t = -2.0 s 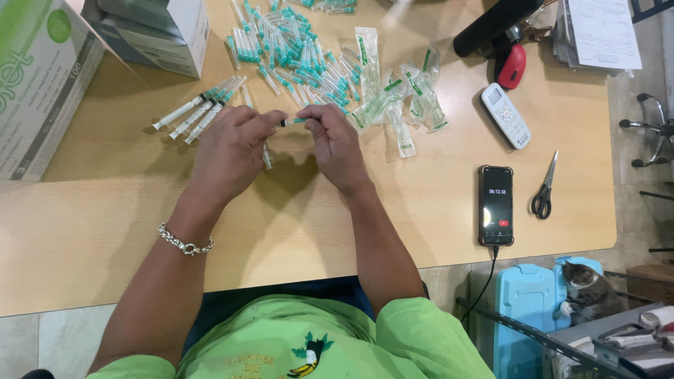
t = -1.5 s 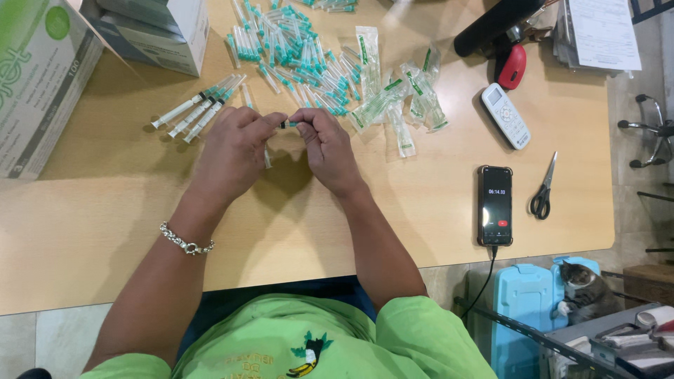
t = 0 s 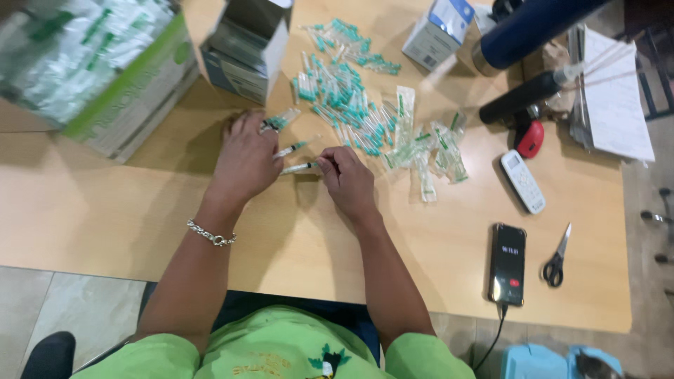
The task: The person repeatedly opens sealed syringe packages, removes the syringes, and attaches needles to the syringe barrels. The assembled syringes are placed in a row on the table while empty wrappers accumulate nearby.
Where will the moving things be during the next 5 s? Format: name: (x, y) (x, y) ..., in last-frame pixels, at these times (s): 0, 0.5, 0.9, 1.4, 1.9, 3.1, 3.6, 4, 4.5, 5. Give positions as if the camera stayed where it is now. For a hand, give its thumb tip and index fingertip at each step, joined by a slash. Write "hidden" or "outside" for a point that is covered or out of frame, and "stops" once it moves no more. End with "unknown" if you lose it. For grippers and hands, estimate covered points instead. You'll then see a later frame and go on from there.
clear syringe with white plunger: (298, 167) (274, 164) stops
clear syringe with white plunger: (284, 153) (265, 154) stops
clear syringe with white plunger: hidden hidden hidden outside (273, 168) (320, 186) (310, 181) (267, 180) (262, 189) (247, 187)
clear and green syringe wrapper: hidden hidden hidden outside (270, 164) (316, 206) (324, 178) (450, 121) (428, 95) (428, 95)
capped needle with teal hub: (318, 163) (300, 153) stops
left hand: (281, 158)/(271, 151) (86, 54)/(84, 49) (43, 44)/(6, 20) (66, 23)/(38, 4) (292, 187)/(279, 178) (310, 220)/(303, 214) (286, 171)/(295, 169) (264, 178)/(259, 172) (257, 182)/(261, 177) (250, 173)/(264, 161)
right hand: (319, 159)/(324, 159) (297, 148)/(307, 145) (308, 148)/(312, 146) (311, 147)/(312, 145) (289, 191)/(286, 174) (331, 194)/(331, 182) (352, 193)/(351, 188) (451, 131)/(462, 138) (434, 133)/(443, 119) (341, 144)/(345, 128)

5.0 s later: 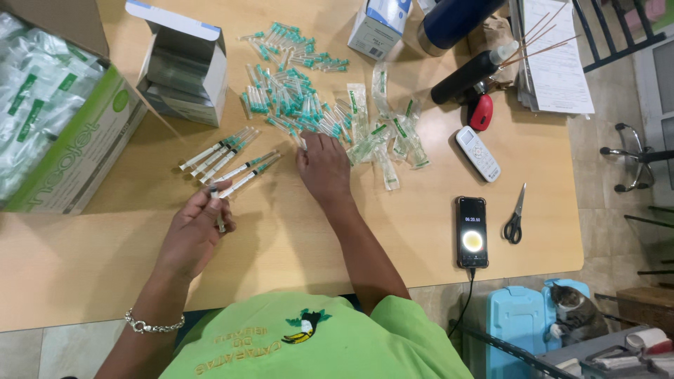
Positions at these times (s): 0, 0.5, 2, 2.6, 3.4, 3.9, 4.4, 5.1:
clear syringe with white plunger: (218, 211) (239, 196) (238, 196) (252, 203) (237, 194) stops
clear syringe with white plunger: hidden hidden hidden hidden hidden outside (248, 193) (252, 221)
clear and green syringe wrapper: hidden hidden hidden hidden hidden outside (240, 194) (251, 225)
capped needle with teal hub: hidden (294, 145) (258, 187) (268, 197) (269, 183) stops
left hand: (217, 199)/(229, 185) (236, 200)/(244, 185) (231, 204)/(247, 186) (244, 213)/(250, 197) outside outside (253, 196)/(254, 195) (231, 231)/(224, 236)
right hand: (302, 151)/(303, 135) (298, 152)/(293, 143) (265, 186)/(262, 182) (271, 194)/(272, 188) (310, 165)/(293, 150) (304, 161)/(302, 155) (243, 218)/(237, 202) (267, 220)/(268, 213)

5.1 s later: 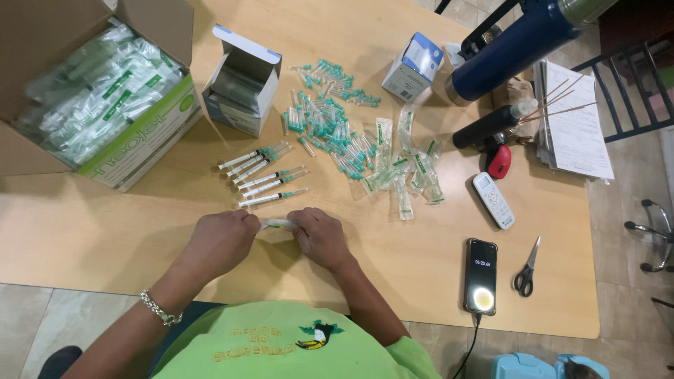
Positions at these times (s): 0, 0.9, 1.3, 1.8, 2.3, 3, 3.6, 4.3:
clear syringe with white plunger: (274, 223) (267, 204) (194, 181) (230, 199) (249, 202) (289, 208) (289, 211) (277, 222)
clear and green syringe wrapper: (274, 224) (279, 213) (381, 148) (429, 155) (444, 152) stops
capped needle with teal hub: hidden hidden hidden hidden hidden (317, 196) (311, 206) (306, 210)
left hand: (252, 230)/(245, 234) (263, 197)/(271, 198) (189, 173)/(196, 175) (225, 187)/(236, 187) (252, 195)/(261, 190) (282, 212)/(291, 205) (282, 217)/(284, 207) (116, 104)/(102, 101)
right hand: (288, 224)/(289, 219) (297, 219)/(303, 219) (392, 175)/(398, 182) (428, 173)/(429, 154) (438, 184)/(442, 176) (322, 187)/(328, 189) (322, 196)/(332, 192) (321, 206)/(322, 198)

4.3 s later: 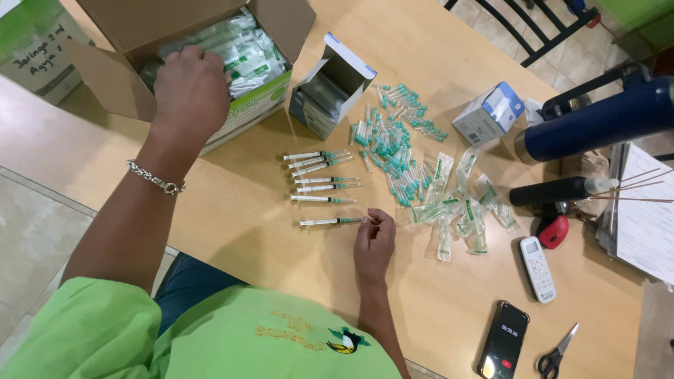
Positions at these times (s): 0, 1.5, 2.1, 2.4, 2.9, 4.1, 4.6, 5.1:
clear syringe with white plunger: hidden (328, 223) (336, 220) (324, 205) (278, 153) (288, 189) (296, 189) (306, 191)
clear and green syringe wrapper: hidden (328, 223) (331, 227) (313, 230) (397, 188) (477, 160) stops
capped needle with teal hub: hidden hidden hidden hidden hidden (377, 159) (366, 156) (338, 180)
left hand: (224, 78)/(212, 73) (319, 224)/(301, 220) (320, 229)/(321, 226) (330, 208)/(336, 207) (283, 145)/(281, 150) (295, 180)/(303, 188) (301, 194)/(313, 189) (306, 196)/(320, 176)
right hand: (368, 221)/(371, 213) (341, 228)/(343, 221) (355, 222)/(355, 210) (347, 224)/(346, 210) (405, 231)/(409, 232) (477, 195)/(476, 196) (369, 165)/(373, 154) (353, 182)/(346, 177)

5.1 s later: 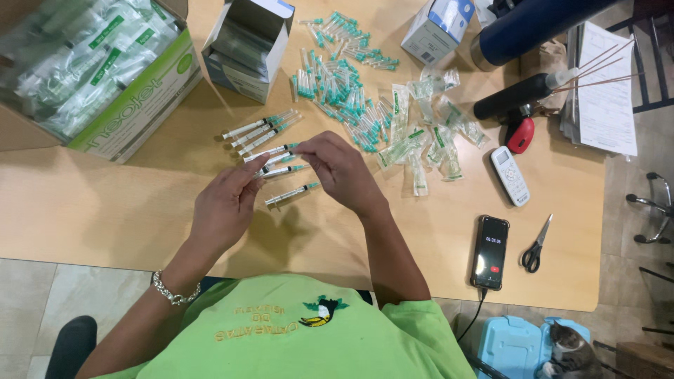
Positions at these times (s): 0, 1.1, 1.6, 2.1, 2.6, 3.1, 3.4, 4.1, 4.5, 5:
clear syringe with white plunger: (258, 174) (270, 179) (266, 192) stops
clear syringe with white plunger: hidden hidden hidden hidden outside (277, 153) (297, 190) (314, 187) (295, 183) (279, 193)
clear and green syringe wrapper: hidden hidden hidden hidden outside (274, 152) (306, 192) (320, 199) (305, 184) (280, 197)
capped needle with teal hub: (285, 157) (296, 169) (300, 182) stops
left hand: (259, 181)/(267, 154) (271, 187)/(269, 170) (105, 76)/(78, 68) (102, 72)/(69, 56) (34, 14)/(21, 8) (275, 156)/(270, 147) (286, 192)/(277, 197) (296, 213)/(292, 217) (263, 170)/(255, 191) (289, 207)/(294, 183)
right hand: (304, 153)/(295, 150) (325, 120)/(324, 113) (323, 130)/(319, 120) (314, 139)/(311, 134) (306, 147)/(302, 141) (301, 173)/(296, 163) (314, 196)/(312, 187) (321, 203)/(321, 185) (321, 192)/(319, 188) (305, 199)/(300, 198)

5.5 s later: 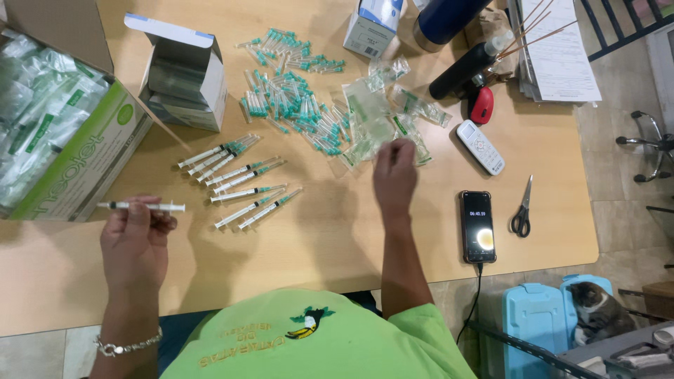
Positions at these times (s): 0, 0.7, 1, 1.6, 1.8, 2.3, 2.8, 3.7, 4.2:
clear syringe with white plunger: (144, 206) (178, 218) (186, 218) (220, 215) (222, 219) (208, 222) (212, 213) (220, 208) (241, 214)
clear and green syringe wrapper: (369, 114) (403, 84) (398, 77) (384, 84) stops
capped needle with teal hub: hidden hidden hidden hidden hidden (271, 119) (242, 175) (243, 188) (264, 198)
left hand: (140, 203)/(154, 201) (171, 211)/(187, 216) (177, 211)/(191, 216) (230, 227)/(229, 225) (229, 229)/(229, 229) (213, 229)/(219, 232) (210, 218)/(218, 203) (211, 222)/(215, 195) (244, 224)/(244, 214)
right hand: (386, 145)/(390, 149) (401, 100)/(412, 92) (394, 94)/(396, 92) (218, 212)/(213, 204) (228, 195)/(220, 192) (273, 131)/(268, 120) (239, 176)/(241, 169) (239, 185)/(247, 183) (260, 200)/(269, 194)

